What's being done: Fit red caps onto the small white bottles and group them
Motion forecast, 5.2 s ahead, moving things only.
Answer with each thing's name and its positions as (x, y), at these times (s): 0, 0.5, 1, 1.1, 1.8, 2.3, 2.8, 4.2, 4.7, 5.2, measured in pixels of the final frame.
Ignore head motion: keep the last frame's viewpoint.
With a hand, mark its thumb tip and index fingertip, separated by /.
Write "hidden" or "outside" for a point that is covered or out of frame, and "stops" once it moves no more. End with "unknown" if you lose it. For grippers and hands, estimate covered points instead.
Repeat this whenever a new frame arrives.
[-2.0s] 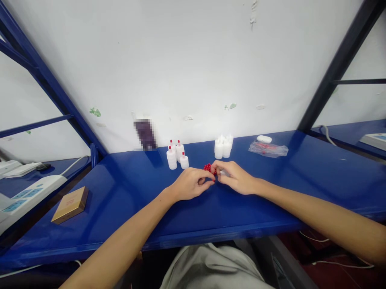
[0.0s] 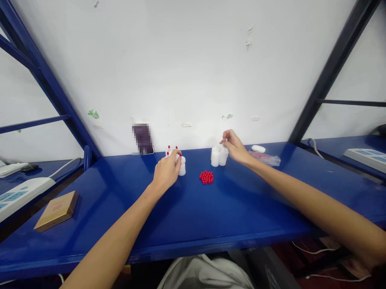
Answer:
stack of white nozzle bottle tops: (223, 157) (223, 158) (225, 158) (227, 160) (224, 180) (217, 182) (220, 190) (225, 182) (220, 185) (225, 185)
small red cap: hidden hidden hidden hidden (201, 175) (211, 179) hidden hidden (178, 151) (178, 151)
left hand: (180, 158)/(180, 155) (180, 158)/(180, 153) (199, 179)/(201, 176) (199, 179)/(201, 177) (200, 177)/(200, 177) (208, 184)/(211, 179) (213, 191)/(217, 186) (184, 163)/(181, 160) (195, 192)/(190, 195) (218, 175)/(223, 180)
right hand: (225, 145)/(224, 139) (222, 147)/(223, 144) (223, 148)/(225, 147) (225, 150)/(227, 148) (218, 174)/(217, 175) (208, 186)/(209, 189) (209, 184)/(217, 197) (217, 173)/(217, 187) (212, 179)/(214, 189) (219, 167)/(216, 189)

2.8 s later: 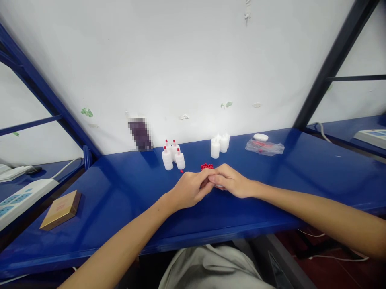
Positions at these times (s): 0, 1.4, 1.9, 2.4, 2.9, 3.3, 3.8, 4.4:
stack of white nozzle bottle tops: (218, 182) (223, 174) (218, 177) (223, 178) (223, 182) (223, 169) stops
white nozzle bottle top: hidden hidden hidden hidden hidden (190, 178) (169, 173) (168, 173)
small red cap: (182, 171) (182, 171) hidden hidden hidden (190, 172) (168, 166) (167, 168)
left hand: (212, 184)/(217, 178) (181, 157)/(178, 154) (194, 185)/(190, 189) (217, 167)/(222, 172) (219, 178)/(219, 179) (194, 177)/(191, 178) (170, 169)/(171, 167) (202, 180)/(204, 174)
right hand: (207, 177)/(216, 189) (215, 165)/(217, 179) (210, 171)/(214, 181) (218, 159)/(215, 181) (211, 171)/(215, 185) (215, 172)/(214, 170) stops

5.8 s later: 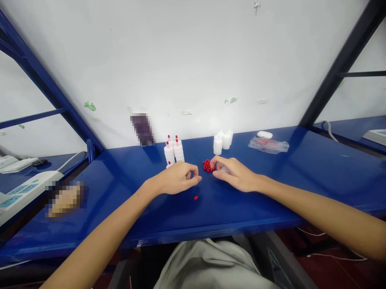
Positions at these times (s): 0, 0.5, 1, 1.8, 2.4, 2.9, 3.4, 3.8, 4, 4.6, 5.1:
stack of white nozzle bottle tops: (224, 170) (224, 179) (221, 179) (223, 172) (224, 168) (225, 169) (226, 171) (221, 174) (221, 175) (227, 165) (232, 157)
white nozzle bottle top: hidden hidden hidden (196, 165) (170, 164) stops
white nozzle bottle top: hidden hidden hidden hidden hidden hidden hidden hidden hidden (212, 168) (169, 158)
small red cap: (196, 197) (207, 165) (201, 162) (192, 158) (168, 159) (169, 160) (169, 160) (169, 160) (169, 160) (169, 160) hidden
small red cap: hidden hidden hidden hidden hidden hidden (208, 167) (207, 165) (207, 164) (206, 161) (166, 152)
left hand: (203, 181)/(195, 186) (205, 168)/(207, 176) (216, 169)/(220, 176) (195, 162)/(195, 162) (171, 160)/(170, 159) (204, 176)/(208, 171) (210, 171)/(211, 170) (217, 171)/(218, 169) (216, 173)/(217, 172) (204, 166)/(204, 164) (169, 155)/(166, 156)
right hand: (214, 173)/(213, 171) (212, 164)/(211, 179) (210, 160)/(208, 172) (209, 167)/(207, 167) (220, 159)/(215, 156) (215, 167)/(218, 176) (220, 160)/(221, 172) (215, 160)/(216, 174) (213, 163)/(214, 175) (213, 162)/(211, 167) (228, 150)/(225, 148)

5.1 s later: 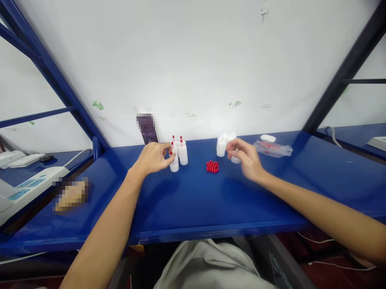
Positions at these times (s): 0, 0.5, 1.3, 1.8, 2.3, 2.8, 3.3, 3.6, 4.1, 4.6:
stack of white nozzle bottle tops: (221, 147) (221, 146) (226, 157) (229, 159) (229, 174) (225, 169) (224, 170) (224, 171) (226, 173) (227, 175)
small red cap: hidden hidden hidden hidden hidden (213, 167) (214, 168) (203, 162) (186, 154) (172, 146)
left hand: (173, 155)/(170, 156) (182, 155)/(180, 158) (206, 172)/(207, 171) (206, 173)/(207, 172) (203, 172)/(204, 174) (210, 169)/(214, 166) (213, 172)/(218, 169) (216, 172)/(222, 169) (220, 177)/(225, 175) (175, 149)/(173, 150)
right hand: (232, 152)/(229, 150) (225, 134)/(222, 127) (225, 148)/(222, 146) (228, 149)/(224, 154) (219, 172)/(220, 174) (216, 173)/(214, 170) (215, 174)/(215, 174) (216, 176)/(215, 177) (214, 173)/(222, 184) (220, 165)/(219, 178)

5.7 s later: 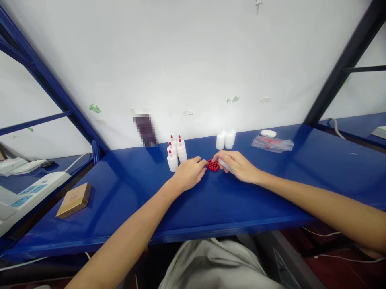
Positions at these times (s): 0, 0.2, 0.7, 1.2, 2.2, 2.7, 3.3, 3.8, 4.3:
small red cap: hidden hidden (214, 168) (196, 159) (167, 145) (169, 144) (169, 145) (169, 146) (170, 148)
left hand: (205, 169)/(207, 165) (206, 169)/(206, 167) (214, 170)/(216, 167) (218, 177)/(225, 173) (171, 144)/(164, 151) (173, 145)/(165, 153) (171, 145)/(164, 155) (173, 144)/(164, 151) (208, 171)/(211, 167)
right hand: (219, 154)/(214, 164) (219, 154)/(219, 167) (216, 170)/(216, 174) (212, 173)/(216, 181) (214, 164)/(212, 169) (215, 161)/(218, 170) (214, 160)/(223, 171) (214, 161)/(224, 171) (220, 154)/(222, 166)

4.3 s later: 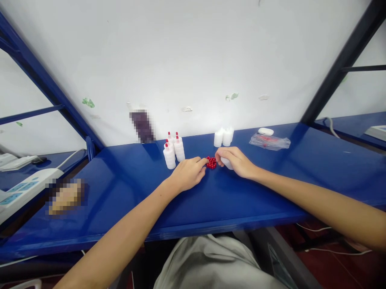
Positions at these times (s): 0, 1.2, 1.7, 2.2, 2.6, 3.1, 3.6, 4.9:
stack of white nozzle bottle tops: (227, 162) (221, 170) (222, 167) (223, 165) (223, 163) (222, 164) (231, 168) hidden
white nozzle bottle top: hidden hidden hidden (207, 164) hidden hidden hidden (185, 164)
small red cap: hidden hidden hidden (202, 159) (193, 159) (183, 159) stops
left hand: (205, 168)/(208, 164) (214, 168)/(216, 165) (215, 173)/(218, 171) (204, 163)/(203, 161) (186, 161)/(182, 159) (207, 171)/(208, 165) (211, 166)/(213, 161) (217, 175)/(220, 174)
right hand: (218, 151)/(219, 163) (213, 164)/(221, 177) (212, 167)/(223, 180) (213, 161)/(217, 168) (215, 167)/(214, 168) (213, 168)/(213, 168) (214, 154)/(210, 163) (212, 171)/(206, 166)

